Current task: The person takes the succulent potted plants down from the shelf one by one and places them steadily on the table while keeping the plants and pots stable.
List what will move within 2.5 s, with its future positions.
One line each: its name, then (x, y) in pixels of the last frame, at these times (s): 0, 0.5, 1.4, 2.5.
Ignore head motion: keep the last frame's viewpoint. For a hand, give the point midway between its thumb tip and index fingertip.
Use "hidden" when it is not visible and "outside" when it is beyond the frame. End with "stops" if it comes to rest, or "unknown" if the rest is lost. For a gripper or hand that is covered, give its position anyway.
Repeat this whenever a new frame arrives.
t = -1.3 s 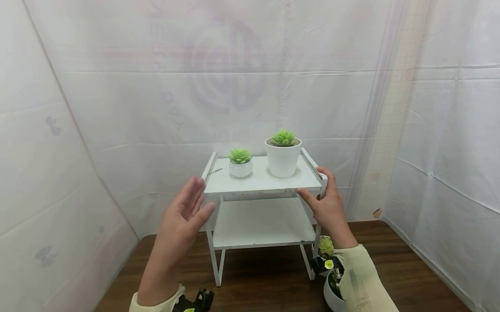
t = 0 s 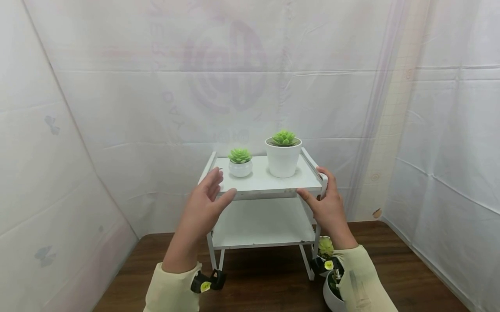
left hand: (221, 179) (224, 176) (225, 173) (234, 175)

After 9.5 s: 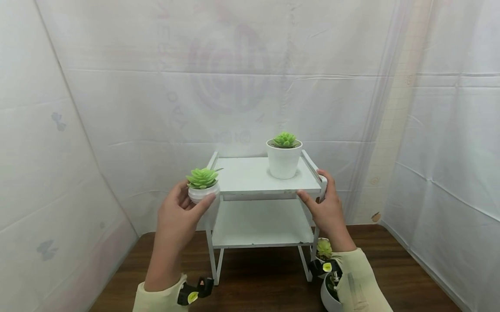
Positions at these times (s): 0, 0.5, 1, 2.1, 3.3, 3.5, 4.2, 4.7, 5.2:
small green succulent in a round white pot: (203, 185) (198, 189) (193, 194) (186, 204) (185, 213) (185, 215) (184, 220) (185, 224) (186, 227)
left hand: (197, 186) (191, 190) (187, 195) (179, 204) (177, 213) (176, 215) (177, 221) (178, 225) (179, 227)

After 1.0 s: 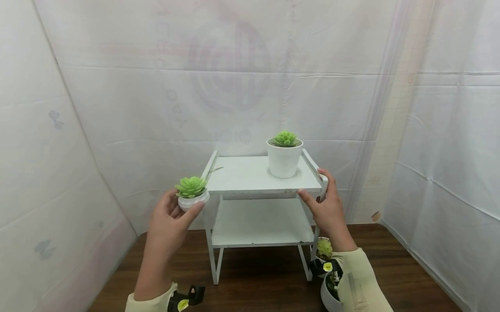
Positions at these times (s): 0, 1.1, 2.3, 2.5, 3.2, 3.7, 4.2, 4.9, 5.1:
small green succulent in a round white pot: (192, 193) (185, 203) (184, 213) (184, 214) (184, 220) (184, 223) (185, 227) (187, 232) (187, 233)
left hand: (186, 194) (178, 204) (176, 213) (175, 215) (177, 221) (177, 225) (178, 227) (181, 234) (180, 235)

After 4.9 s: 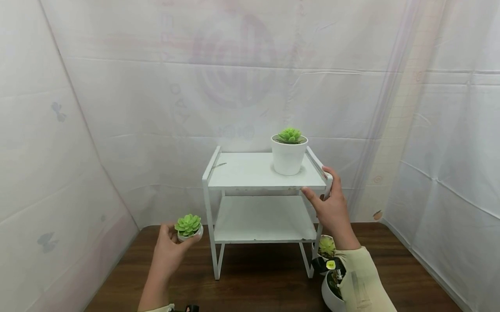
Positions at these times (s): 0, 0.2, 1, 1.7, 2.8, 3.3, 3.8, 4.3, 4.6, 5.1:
small green succulent in a round white pot: (189, 228) (189, 229) (190, 236) (191, 242) (193, 249) (194, 253) (195, 257) (198, 261) (199, 263) (200, 265)
left hand: (183, 230) (182, 231) (182, 239) (183, 245) (186, 252) (186, 256) (188, 260) (190, 263) (191, 267) (194, 270)

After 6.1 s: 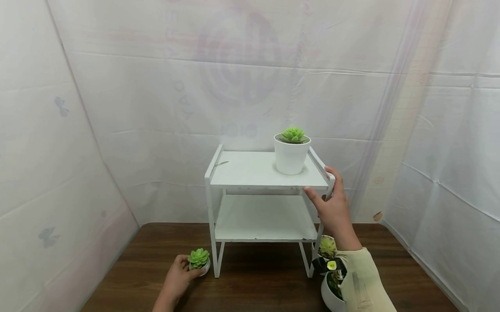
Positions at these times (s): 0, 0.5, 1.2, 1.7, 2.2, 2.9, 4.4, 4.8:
left hand: (192, 265) (193, 264) (192, 264) (192, 261) (188, 251) (188, 241) (197, 235) (199, 235)

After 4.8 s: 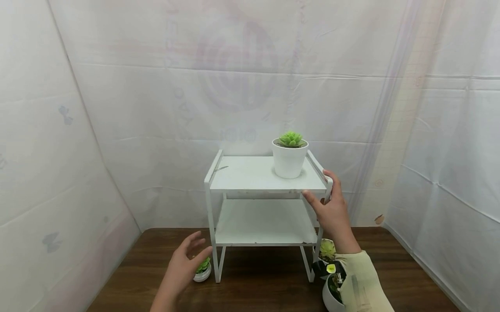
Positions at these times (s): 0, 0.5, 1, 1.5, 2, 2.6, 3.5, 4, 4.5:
left hand: (200, 239) (203, 237) (202, 237) (203, 235) (203, 232) (205, 228) (210, 223) (212, 222) (214, 217)

